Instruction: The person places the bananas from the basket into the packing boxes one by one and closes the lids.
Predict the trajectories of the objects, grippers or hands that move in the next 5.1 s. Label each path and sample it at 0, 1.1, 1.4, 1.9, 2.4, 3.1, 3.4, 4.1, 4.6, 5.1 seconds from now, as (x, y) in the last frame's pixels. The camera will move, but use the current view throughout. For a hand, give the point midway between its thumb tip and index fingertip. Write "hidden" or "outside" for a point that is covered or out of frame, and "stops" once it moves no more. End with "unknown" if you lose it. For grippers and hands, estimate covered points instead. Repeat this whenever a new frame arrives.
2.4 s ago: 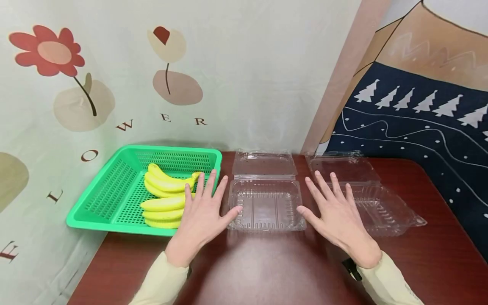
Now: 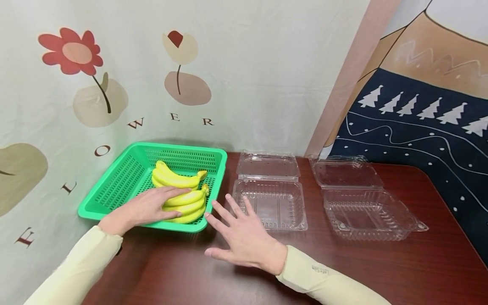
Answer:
yellow banana bunch: (183, 206) (181, 198) (178, 191) (194, 184) (219, 186) (254, 194) (268, 198) (278, 204) (277, 207) (275, 212)
left hand: (179, 203) (173, 199) (168, 195) (183, 189) (209, 188) (244, 195) (260, 199) (272, 204) (273, 206) (272, 210)
right hand: (198, 234) (197, 235) (199, 234) (226, 223) (258, 212) (286, 212) (292, 214) (296, 219) (294, 221) (294, 223)

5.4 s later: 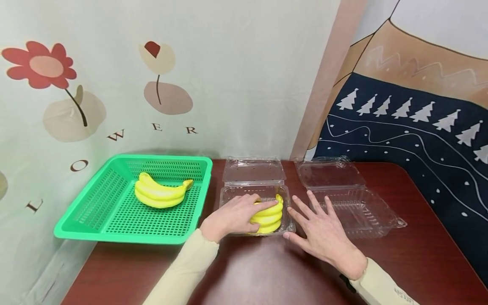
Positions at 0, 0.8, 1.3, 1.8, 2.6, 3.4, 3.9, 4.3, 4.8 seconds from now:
left hand: (261, 215) (250, 200) (238, 188) (232, 185) (230, 184) (228, 179) (217, 173) (215, 171) (219, 171)
right hand: (280, 223) (263, 201) (263, 189) (271, 187) (275, 183) (282, 180) (288, 178) (290, 175) (292, 173)

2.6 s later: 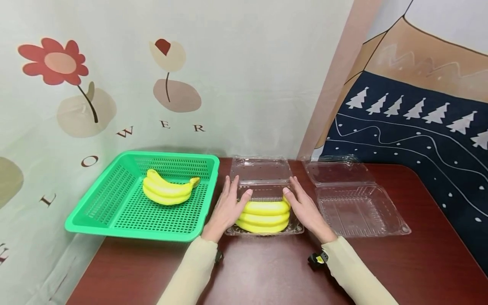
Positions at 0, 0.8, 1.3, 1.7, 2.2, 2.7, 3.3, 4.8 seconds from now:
clear plastic clamshell box: (262, 201) (266, 202) (267, 199) (267, 199) (270, 200) (270, 200) (270, 202) (270, 210)
left hand: (236, 183) (235, 177) (224, 172) (222, 169) (226, 170) (226, 168) (226, 169) (222, 183)
right hand: (282, 183) (290, 180) (295, 178) (298, 175) (299, 173) (299, 174) (300, 173) (308, 188)

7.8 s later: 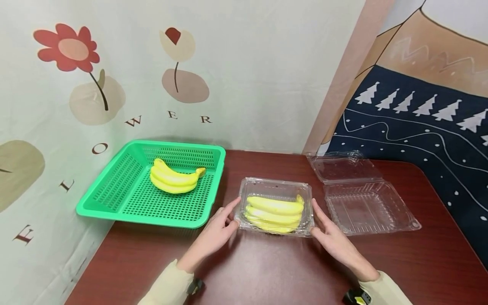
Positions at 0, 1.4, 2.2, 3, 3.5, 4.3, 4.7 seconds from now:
clear plastic clamshell box: (274, 208) (274, 205) (274, 203) (274, 202) (274, 202) (273, 203) (272, 192)
left hand: (233, 210) (234, 210) (232, 210) (233, 209) (232, 208) (239, 205) (240, 194)
right hand: (304, 214) (302, 213) (301, 212) (303, 210) (302, 208) (294, 207) (292, 197)

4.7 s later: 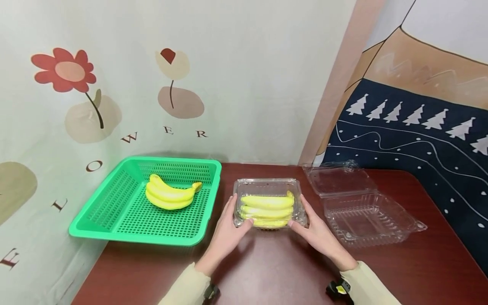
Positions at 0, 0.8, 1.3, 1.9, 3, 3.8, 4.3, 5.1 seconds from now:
yellow banana bunch: (170, 194) (170, 194) (170, 194) (170, 194) (170, 194) (172, 196) (168, 195) (187, 188)
left hand: (237, 207) (240, 211) (229, 210) (205, 202) (175, 189) (170, 201) (167, 199) (180, 191)
right hand: (289, 208) (290, 207) (272, 212) (241, 220) (193, 245) unknown

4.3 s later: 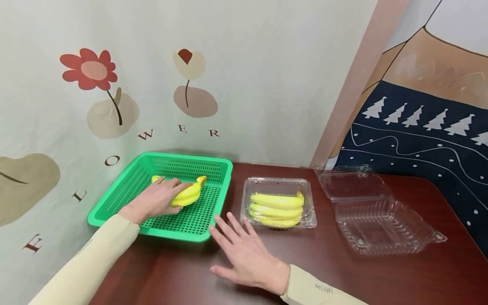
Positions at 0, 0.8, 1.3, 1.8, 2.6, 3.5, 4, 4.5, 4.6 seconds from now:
yellow banana bunch: (180, 192) (200, 187) (229, 188) (281, 190) (367, 211) (376, 233) (371, 234) stops
left hand: (179, 196) (192, 189) (224, 190) (276, 194) (372, 220) (391, 244) stops
right hand: (203, 249) (250, 240) (313, 225) (389, 204) (405, 211) (404, 226) stops

